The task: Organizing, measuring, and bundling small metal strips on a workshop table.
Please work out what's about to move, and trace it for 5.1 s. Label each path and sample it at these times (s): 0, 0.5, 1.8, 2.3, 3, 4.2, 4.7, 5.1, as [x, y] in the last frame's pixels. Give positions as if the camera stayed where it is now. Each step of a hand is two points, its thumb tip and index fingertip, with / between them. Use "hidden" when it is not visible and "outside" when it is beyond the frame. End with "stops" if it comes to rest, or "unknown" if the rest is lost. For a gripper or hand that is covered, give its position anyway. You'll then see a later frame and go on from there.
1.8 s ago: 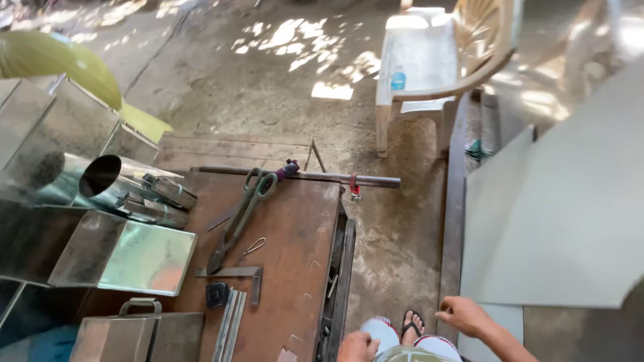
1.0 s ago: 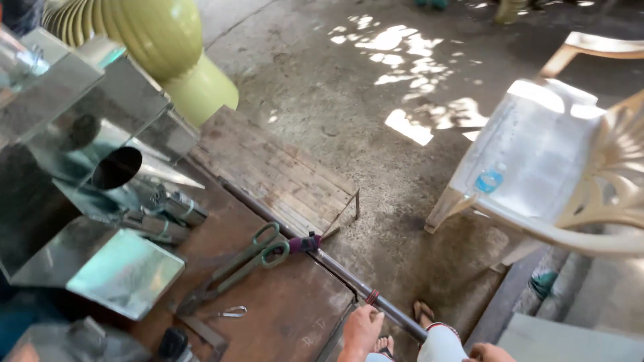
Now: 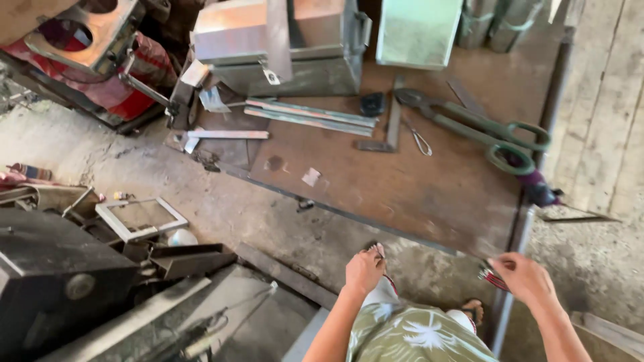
bundle of short metal strips: [513, 24] [513, 24] [513, 24] [513, 24] [513, 24] [513, 24] [513, 24] [521, 5]
left hand: [383, 259]/[376, 259] [315, 182]/[296, 170] [297, 161]/[290, 158] [288, 185]/[281, 184] [280, 188]/[274, 188] [368, 130]/[364, 123] [348, 158]/[343, 157] [346, 161]/[342, 160]
right hand: [492, 261]/[501, 260] [479, 252]/[521, 258] [493, 245]/[523, 259] [492, 247]/[519, 250] [493, 240]/[523, 245] [458, 162]/[467, 162] [507, 53]/[533, 40] [499, 14]/outside

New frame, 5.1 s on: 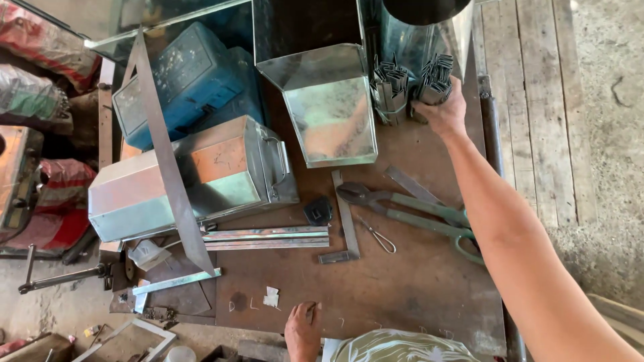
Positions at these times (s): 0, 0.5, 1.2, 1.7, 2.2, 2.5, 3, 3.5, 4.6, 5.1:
bundle of short metal strips: [432, 88] [467, 197] [401, 266] [399, 272] [404, 274] [397, 277] [394, 264] [392, 263] [391, 259] [393, 256]
green twine: hidden [441, 206] [379, 301] [390, 306] [381, 309] [385, 317] [385, 303] stops
left hand: [316, 306]/[312, 304] [367, 274]/[359, 267] [388, 331]/[373, 298] [379, 322]/[359, 286] [381, 326]/[361, 289] [381, 327]/[360, 290] [382, 317]/[353, 288] [387, 319]/[356, 280] stops
right hand: [413, 104]/[441, 74] [466, 221]/[457, 194] [409, 305]/[403, 302] [399, 310]/[402, 305] [384, 315]/[389, 312] [384, 282]/[388, 281] [391, 240]/[393, 235] [391, 322]/[392, 314] [386, 312]/[388, 309] [385, 312]/[387, 310]

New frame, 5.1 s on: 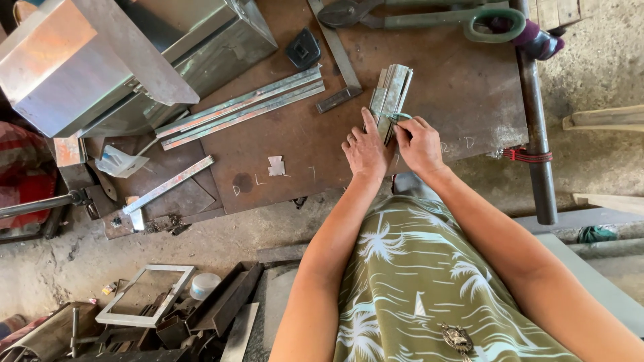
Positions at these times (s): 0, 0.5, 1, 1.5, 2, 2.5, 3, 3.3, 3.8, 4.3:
green twine: [396, 117] [398, 118] [412, 113] [424, 108] [419, 98] [434, 101] [437, 108] [426, 102] [407, 109] [388, 116]
left hand: [394, 140]/[360, 109] [395, 139]/[360, 110] [393, 138]/[366, 110] [384, 128]/[383, 121] [379, 129]/[381, 118] [381, 131]/[377, 124] [386, 131]/[385, 125] [388, 133]/[384, 124] [386, 125]/[386, 122] [383, 127]/[383, 125]

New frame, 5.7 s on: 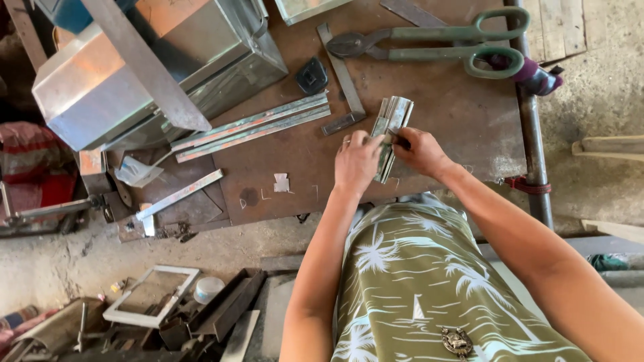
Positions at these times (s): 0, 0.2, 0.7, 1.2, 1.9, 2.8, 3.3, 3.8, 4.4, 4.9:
bundle of short metal strips: [388, 136] [390, 135] [393, 134] [392, 137] [391, 136] [396, 134] [401, 132] [396, 137] [426, 90] [446, 91]
green twine: [387, 139] [385, 157] [391, 168] [393, 162] hidden hidden [410, 151] hidden hidden [453, 89]
left hand: [376, 150]/[382, 138] [382, 153]/[387, 140] [389, 147]/[391, 139] [389, 139]/[388, 134] [396, 148]/[386, 147] [407, 137]/[400, 144] [399, 135]/[397, 145] [399, 130]/[393, 136] [438, 102]/[436, 111] [439, 92]/[429, 107]
right hand: [396, 148]/[398, 141] [394, 149]/[397, 140] [401, 149]/[398, 143] [398, 148]/[395, 145] [391, 152]/[387, 143] [511, 92]/[559, 72] [528, 55]/[565, 32] [536, 0]/outside [455, 111]/[425, 86] [455, 90]/[442, 83]

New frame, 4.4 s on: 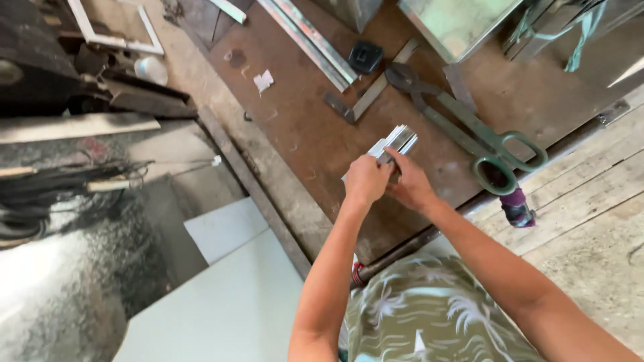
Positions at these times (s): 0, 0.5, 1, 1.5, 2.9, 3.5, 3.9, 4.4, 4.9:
bundle of short metal strips: [385, 151] [390, 166] [387, 164] [393, 165] [386, 164] [386, 164] [380, 161] stops
green twine: hidden [389, 168] [369, 159] [370, 176] [314, 141] [318, 152] stops
left hand: [380, 166]/[374, 169] [383, 160]/[370, 160] [356, 150]/[345, 147] [378, 171]/[378, 161] [320, 145]/[335, 153] [335, 189]/[354, 195] [339, 180]/[365, 173] [363, 186]/[371, 192] [382, 188]/[363, 183]
right hand: [380, 183]/[389, 149] [398, 175]/[400, 162] [385, 168]/[389, 160] [396, 169]/[399, 164] [427, 177]/[431, 176] [417, 119]/[420, 117] [395, 134]/[400, 129] [395, 152]/[415, 156] [407, 146]/[411, 152]

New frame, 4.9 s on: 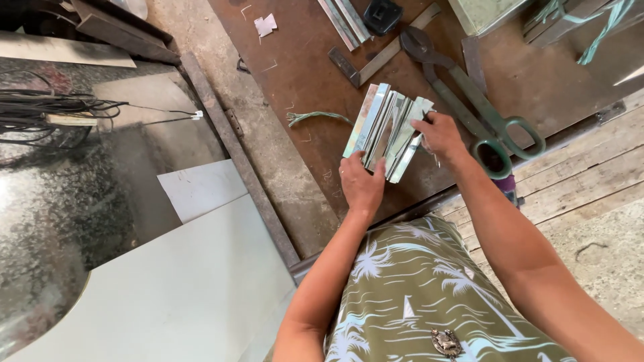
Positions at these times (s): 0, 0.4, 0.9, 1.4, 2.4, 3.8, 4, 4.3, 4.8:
tied bundle of longer metal strips: [558, 20] [558, 20] [558, 20] [558, 20] [600, 4] outside outside [563, 172] [501, 132]
large green-handled tin snips: [467, 99] [467, 99] [467, 99] [467, 99] [467, 99] [495, 82] [509, 67] stops
metal scriber with loop handle: [434, 153] [444, 159] [444, 163] hidden hidden [632, 281] [603, 257] [573, 232] [523, 191]
flat metal strip: hidden [412, 126] [397, 166] [372, 141] hidden hidden hidden hidden hidden
left hand: [383, 161]/[363, 154] [401, 165]/[389, 160] [401, 135]/[403, 144] [376, 116]/[375, 118] [335, 161]/[330, 160] [520, 97]/[461, 100] [531, 83]/[473, 92] [520, 205]/[516, 181] [499, 175]/[462, 157]
right hand: [413, 121]/[415, 129] [428, 127]/[427, 134] [417, 137]/[415, 144] [420, 137]/[419, 139] [563, 9]/outside outside [625, 219]/[642, 195] [559, 166]/[543, 148] [500, 145]/[498, 144]

